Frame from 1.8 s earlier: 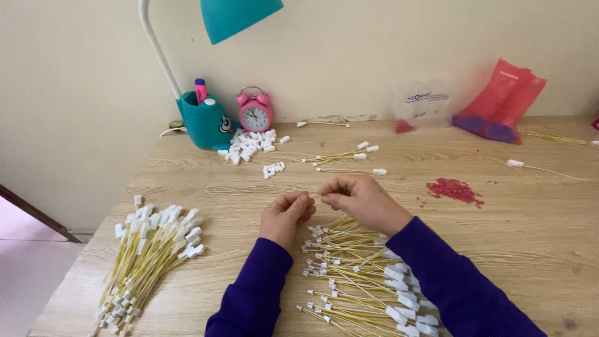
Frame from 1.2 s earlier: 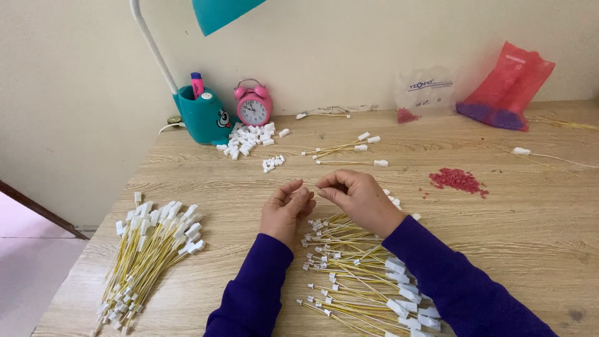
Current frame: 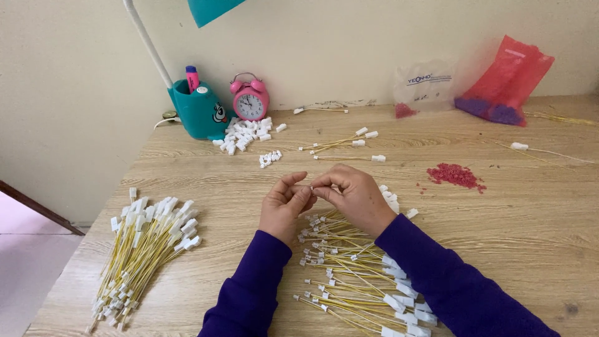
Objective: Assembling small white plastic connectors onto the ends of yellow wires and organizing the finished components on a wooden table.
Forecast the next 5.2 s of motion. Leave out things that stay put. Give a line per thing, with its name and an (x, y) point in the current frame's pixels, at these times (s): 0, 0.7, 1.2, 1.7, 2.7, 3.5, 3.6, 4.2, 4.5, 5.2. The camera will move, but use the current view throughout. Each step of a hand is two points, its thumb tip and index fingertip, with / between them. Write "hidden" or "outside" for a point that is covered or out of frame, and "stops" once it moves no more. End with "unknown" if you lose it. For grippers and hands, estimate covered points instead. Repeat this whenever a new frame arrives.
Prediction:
yellow wire with white connectors: (349, 158) (349, 158) (349, 158) (345, 157) (340, 187) (344, 193) stops
left hand: (308, 189)/(304, 175) (308, 189)/(304, 174) (316, 195)/(311, 175) (320, 201)/(322, 206) (311, 191)/(311, 185) (304, 190)/(305, 184) (305, 190)/(306, 184) (311, 194)/(310, 188) (308, 192)/(310, 184) (309, 192)/(306, 182)
right hand: (313, 189)/(312, 187) (320, 191)/(315, 186) (324, 195)/(317, 193) (355, 161)/(356, 155) (360, 184)/(365, 183) (425, 188)/(425, 188) (424, 188)/(424, 188) (408, 185)/(415, 179) (355, 191)/(348, 189) (319, 193)/(318, 191)

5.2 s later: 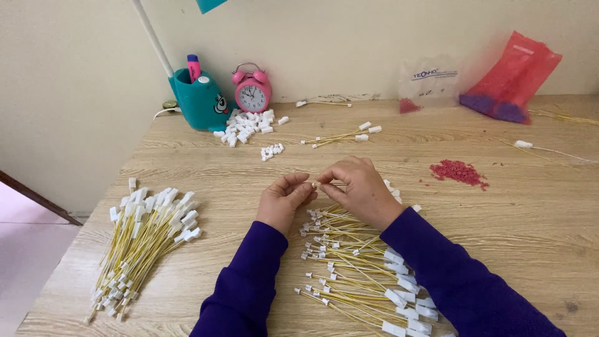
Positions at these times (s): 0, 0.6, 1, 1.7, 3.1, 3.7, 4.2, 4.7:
yellow wire with white connectors: (335, 139) (335, 139) (335, 139) (335, 139) (337, 168) (338, 187) stops
left hand: (311, 185)/(308, 175) (316, 188)/(309, 175) (316, 188)/(309, 175) (316, 187)/(312, 171) (305, 180)/(299, 166) (306, 181)/(301, 175) stops
right hand: (322, 186)/(320, 184) (319, 188)/(316, 177) (320, 187)/(320, 186) (325, 189)/(320, 185) (352, 161)/(357, 163) (401, 157)/(401, 156) (430, 183)/(428, 180) (423, 184)/(427, 184)

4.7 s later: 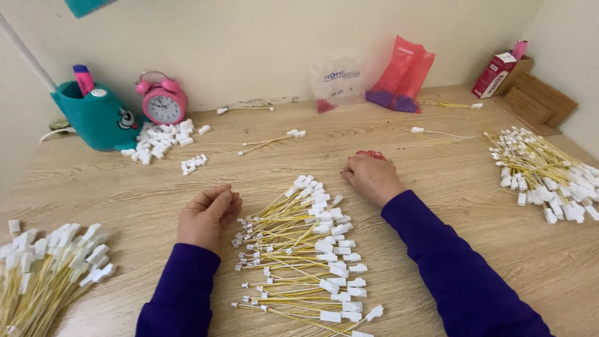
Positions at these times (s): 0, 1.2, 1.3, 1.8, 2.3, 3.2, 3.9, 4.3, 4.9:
left hand: (231, 192)/(230, 188) (240, 189)/(241, 185) (240, 190)/(242, 186) (232, 189)/(237, 188) (237, 193)/(241, 192) (234, 192)/(230, 182) (236, 192)/(230, 179) (254, 200)/(249, 185) (251, 199)/(247, 189)
right hand: (345, 175)/(348, 175) (240, 186)/(239, 188) (239, 186)/(237, 187) (234, 187)/(229, 183) (238, 190)/(234, 190) (238, 192)/(236, 192) (243, 195)/(240, 191) (265, 180)/(270, 184) (269, 141)/(274, 141)

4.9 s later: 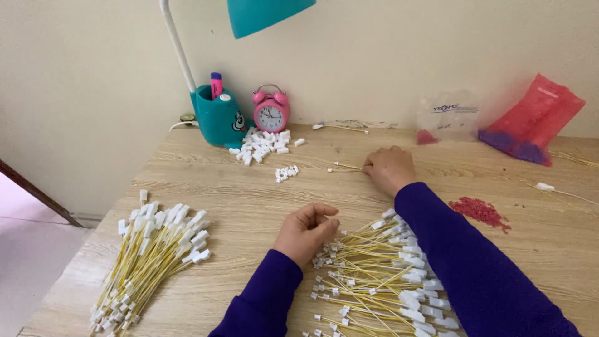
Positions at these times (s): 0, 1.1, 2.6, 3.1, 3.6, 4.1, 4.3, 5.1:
yellow wire with white connectors: (358, 169) (360, 216) (360, 211) (367, 220) (369, 221) (368, 220) (369, 222) (370, 226)
left hand: (339, 223)/(336, 212) (317, 208)/(318, 201) (324, 211)/(326, 204) (329, 214)/(326, 202) (334, 219)/(328, 204) (331, 218)/(327, 202) (331, 219)/(328, 204) (338, 223)/(336, 206)
right hand: (363, 167)/(367, 168) (462, 206)/(454, 205) (348, 217)/(341, 211) (340, 218)/(337, 218) (338, 222)/(337, 214) (338, 222)/(337, 221) (338, 223)/(336, 222) (343, 229)/(336, 223)

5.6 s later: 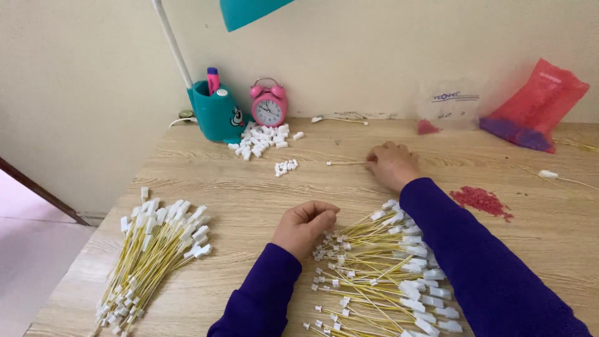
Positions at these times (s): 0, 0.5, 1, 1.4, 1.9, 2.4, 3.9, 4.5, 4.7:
yellow wire with white connectors: (358, 163) (358, 195) (361, 211) (363, 212) (365, 212) (366, 212) (360, 211) (365, 212) (366, 212)
left hand: (335, 215)/(336, 210) (325, 204)/(318, 186) (318, 203)/(319, 197) (322, 204)/(322, 198) (325, 206)/(325, 200) (325, 207)/(325, 201) (327, 209)/(328, 199) (325, 206)/(325, 200) (325, 206)/(323, 197)
right hand: (366, 163)/(370, 159) (380, 193)/(381, 197) (453, 188)/(454, 176) (463, 200)/(453, 205) (458, 197)/(451, 196) (466, 207)/(459, 208) (358, 199)/(357, 191) (341, 210)/(338, 205) (337, 207)/(337, 204)

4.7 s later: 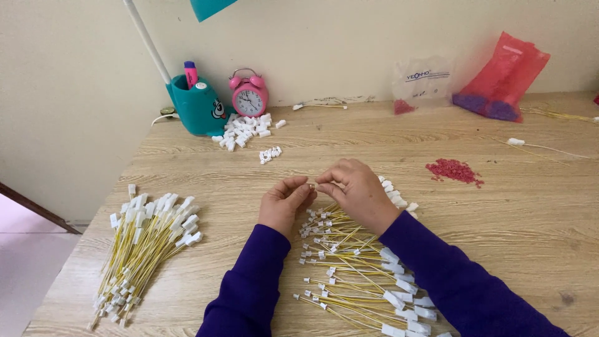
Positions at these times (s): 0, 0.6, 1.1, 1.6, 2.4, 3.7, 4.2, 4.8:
yellow wire with white connectors: (344, 187) (347, 186) (346, 187) (344, 187) (341, 200) hidden hidden hidden
yellow wire with white connectors: hidden hidden hidden hidden hidden (146, 230) (275, 193) (348, 195)
left hand: (309, 188)/(306, 180) (312, 188)/(307, 179) (312, 189)/(308, 178) (311, 189)/(306, 177) (311, 208)/(315, 201) (166, 232)/(168, 235) (281, 188)/(281, 193) (339, 184)/(342, 179)
right hand: (318, 185)/(317, 183) (319, 188)/(317, 186) (315, 189)/(314, 189) (321, 191)/(316, 187) (355, 187)/(352, 185) (392, 211)/(386, 197) (361, 217)/(350, 197) (341, 203)/(344, 201)

